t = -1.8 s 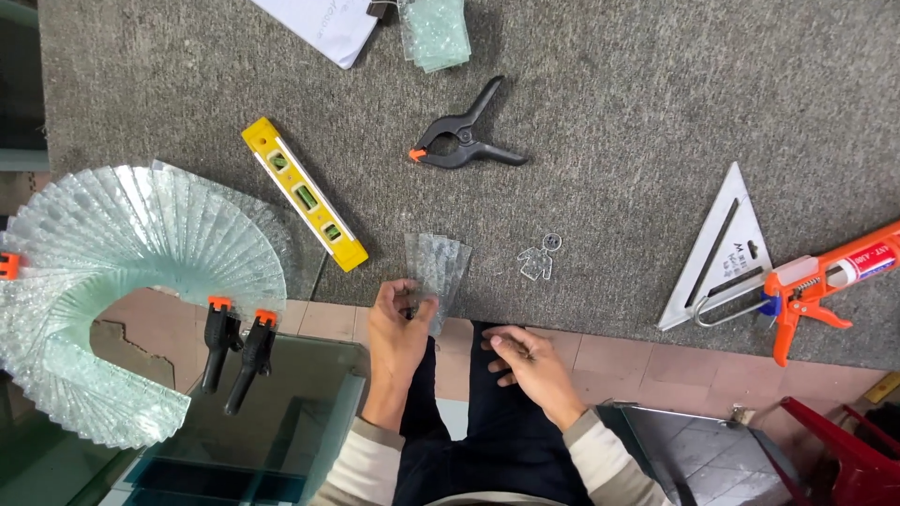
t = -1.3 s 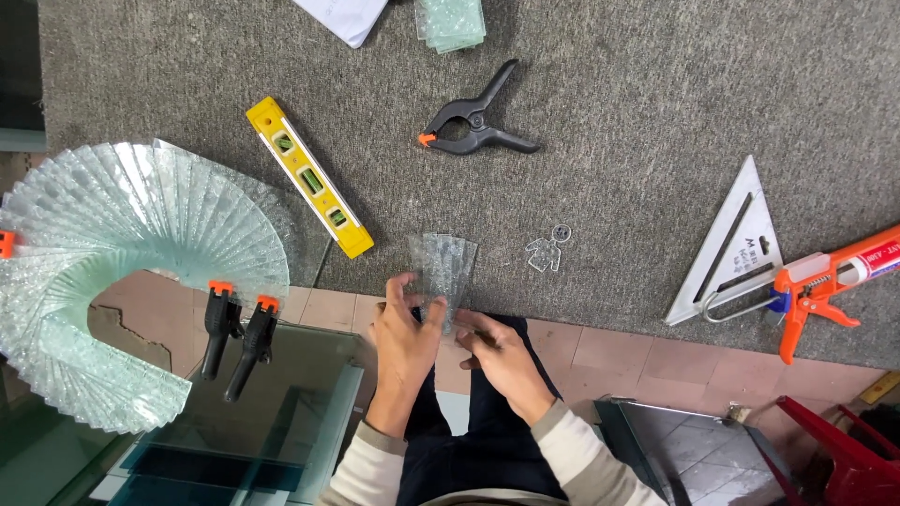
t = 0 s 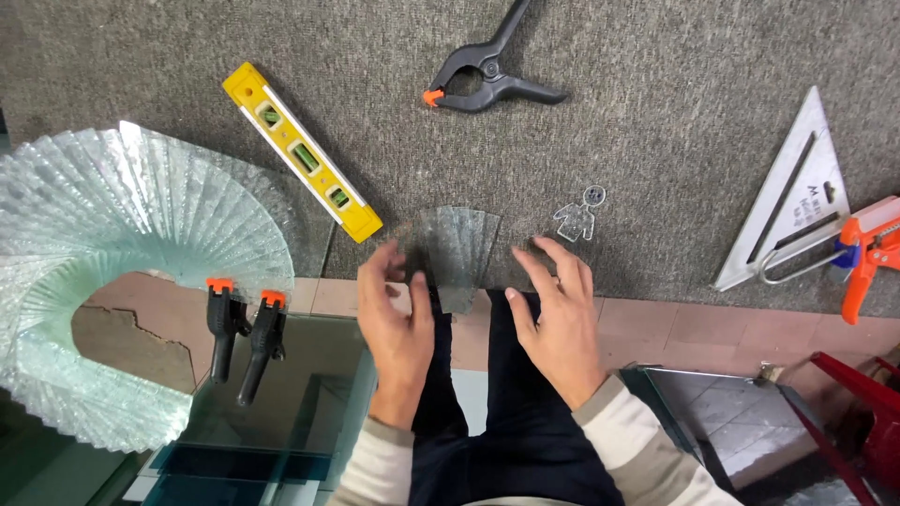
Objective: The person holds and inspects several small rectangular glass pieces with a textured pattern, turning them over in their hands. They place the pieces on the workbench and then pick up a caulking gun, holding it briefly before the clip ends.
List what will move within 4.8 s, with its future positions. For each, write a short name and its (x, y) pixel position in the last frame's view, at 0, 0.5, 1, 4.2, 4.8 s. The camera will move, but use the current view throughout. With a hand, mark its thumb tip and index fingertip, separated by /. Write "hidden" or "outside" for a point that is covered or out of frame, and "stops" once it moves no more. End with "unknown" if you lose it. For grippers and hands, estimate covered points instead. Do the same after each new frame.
left hand: (416, 277)/(395, 245) (393, 346)/(395, 319) (414, 288)/(401, 271) (443, 222)/(461, 212) unknown
right hand: (513, 289)/(516, 252) (526, 330)/(533, 281) (530, 302)/(527, 283) unknown

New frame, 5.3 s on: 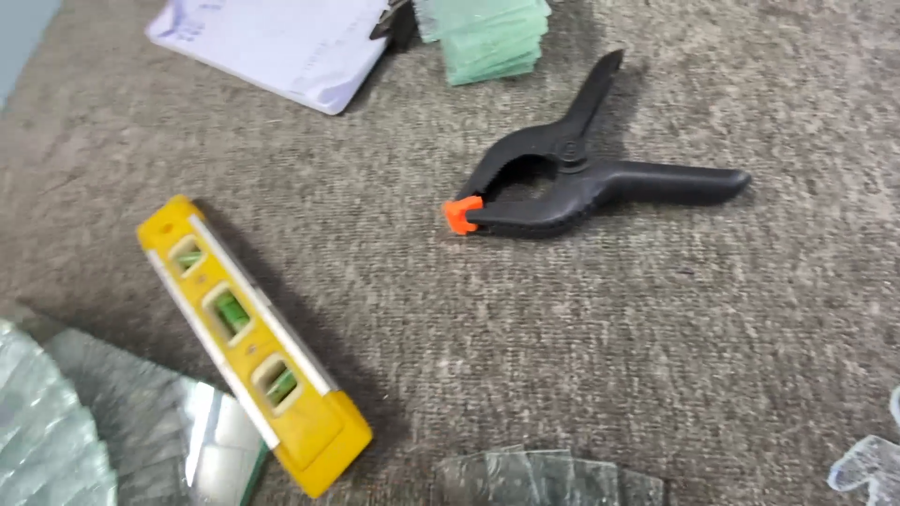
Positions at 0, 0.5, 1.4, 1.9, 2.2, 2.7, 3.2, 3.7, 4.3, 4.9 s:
fanned stack of textured glass strips: (548, 485) (548, 485) (548, 485) (548, 485) (548, 485) (548, 485) (599, 505) outside outside outside

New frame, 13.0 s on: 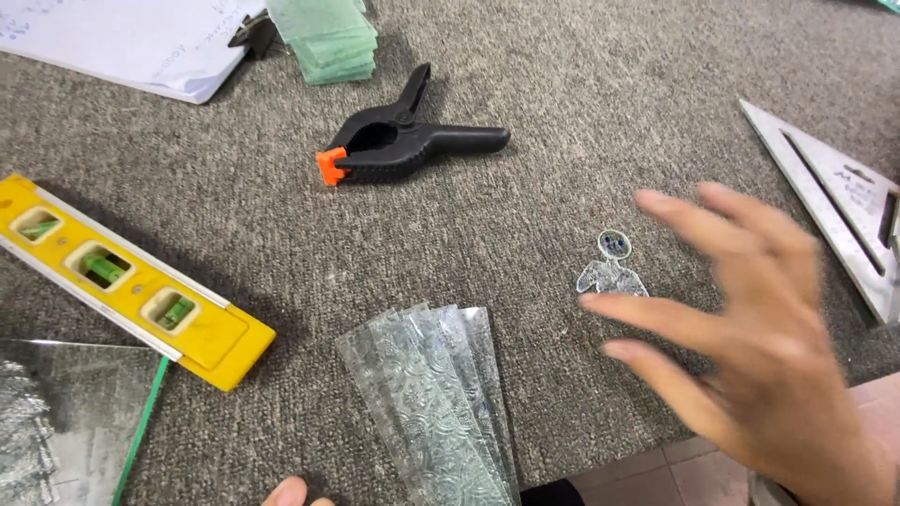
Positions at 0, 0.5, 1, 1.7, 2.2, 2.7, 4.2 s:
right hand: (612, 346)/(602, 304) (560, 339)/(579, 334) unknown

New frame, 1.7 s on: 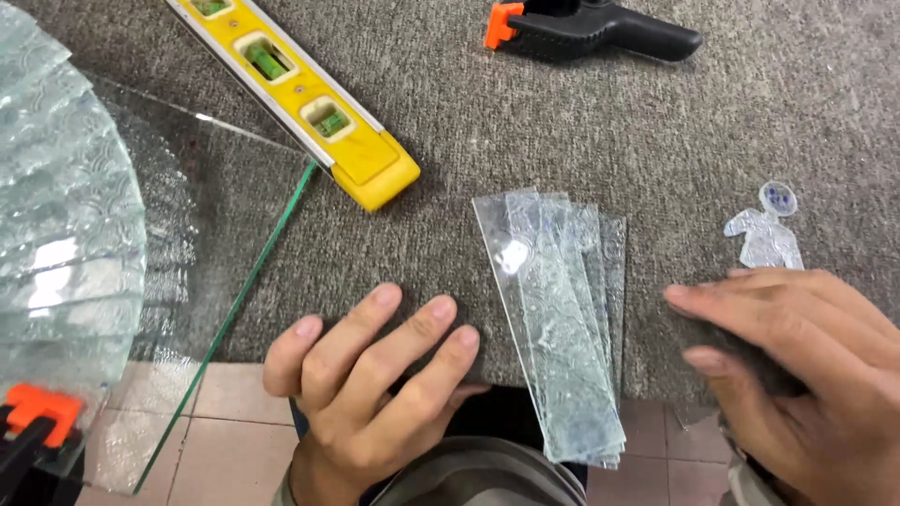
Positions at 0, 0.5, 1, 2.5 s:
fanned stack of textured glass strips: (561, 323) (561, 323) (550, 313) (526, 313)
left hand: (475, 388)/(472, 343) (497, 413)/(472, 405) (554, 475)/(570, 452) (545, 476)/(516, 457)
right hand: (685, 350)/(680, 292) (667, 430)/(668, 358) (604, 452)/(597, 421) outside/(629, 437)

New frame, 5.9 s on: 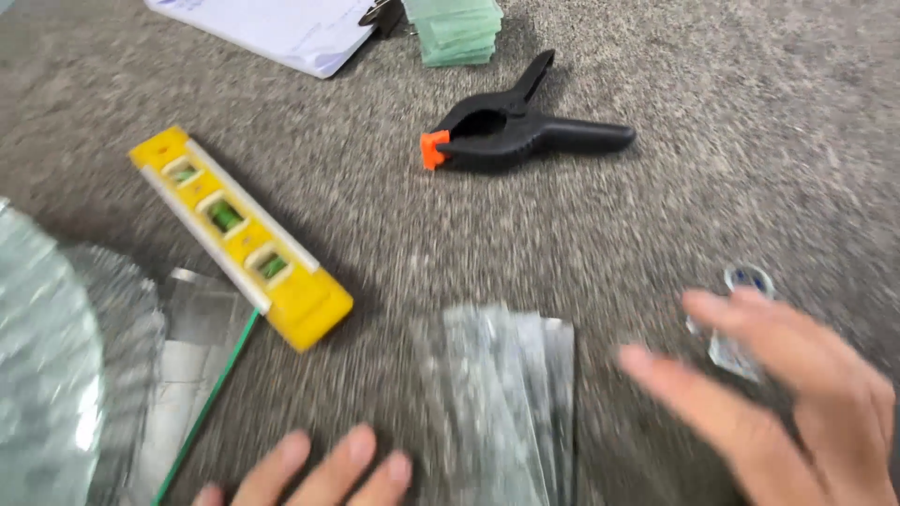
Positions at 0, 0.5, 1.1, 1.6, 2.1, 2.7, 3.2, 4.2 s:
right hand: (660, 464)/(641, 370) (896, 399)/(851, 303) (818, 375)/(812, 276) outside/(898, 248) outside/(852, 273) outside outside outside/(883, 274)

